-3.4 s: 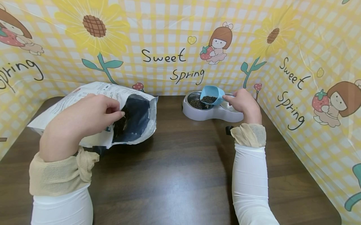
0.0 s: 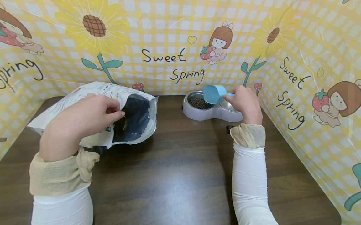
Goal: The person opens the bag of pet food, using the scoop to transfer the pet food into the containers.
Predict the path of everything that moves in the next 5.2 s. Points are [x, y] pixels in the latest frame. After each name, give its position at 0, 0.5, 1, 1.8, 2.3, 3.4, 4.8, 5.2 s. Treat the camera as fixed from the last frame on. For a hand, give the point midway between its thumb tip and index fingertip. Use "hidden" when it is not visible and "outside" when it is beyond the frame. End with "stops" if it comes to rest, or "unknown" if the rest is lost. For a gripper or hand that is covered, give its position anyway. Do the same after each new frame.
light blue plastic scoop: [215, 94] [217, 95] [213, 96] [198, 94] [179, 108] [146, 115] [129, 125] [129, 124]
right hand: [222, 100] [226, 101] [222, 101] [215, 100] [203, 110] [163, 121] [136, 133] [137, 130]

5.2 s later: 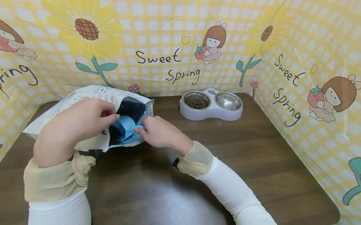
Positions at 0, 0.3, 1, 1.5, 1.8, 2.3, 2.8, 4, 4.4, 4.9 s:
light blue plastic scoop: [125, 127] [125, 127] [127, 125] [127, 126] [128, 124] [132, 120] [135, 119] [143, 118] [152, 115] [165, 110]
right hand: [134, 132] [137, 131] [144, 125] [145, 124] [146, 122] [152, 117] [158, 116] [168, 113] [178, 109] [191, 106]

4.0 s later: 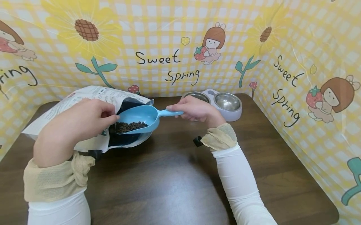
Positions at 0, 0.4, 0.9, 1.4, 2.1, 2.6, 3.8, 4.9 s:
light blue plastic scoop: [143, 119] [152, 116] [164, 110] [187, 101] [226, 91] [237, 96] [234, 100] [233, 99]
right hand: [168, 114] [178, 110] [190, 106] [209, 101] [242, 100] [249, 104] [244, 106] [243, 105]

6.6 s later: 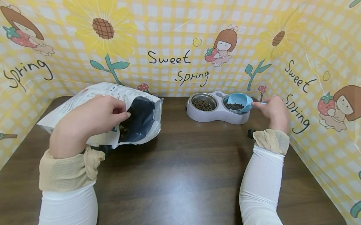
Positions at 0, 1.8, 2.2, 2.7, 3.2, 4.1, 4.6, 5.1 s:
light blue plastic scoop: [241, 103] [245, 101] [246, 99] [244, 97] [239, 93] [174, 109] [149, 122] [147, 119]
right hand: [249, 105] [251, 105] [252, 104] [252, 103] [252, 99] [202, 107] [175, 119] [166, 122]

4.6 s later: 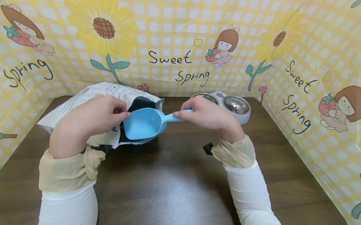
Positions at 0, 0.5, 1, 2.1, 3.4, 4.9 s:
light blue plastic scoop: [149, 122] [147, 119] [145, 116] [138, 118] [136, 124] [136, 122]
right hand: [176, 119] [166, 123] [157, 123] [142, 129] [149, 128] [151, 122]

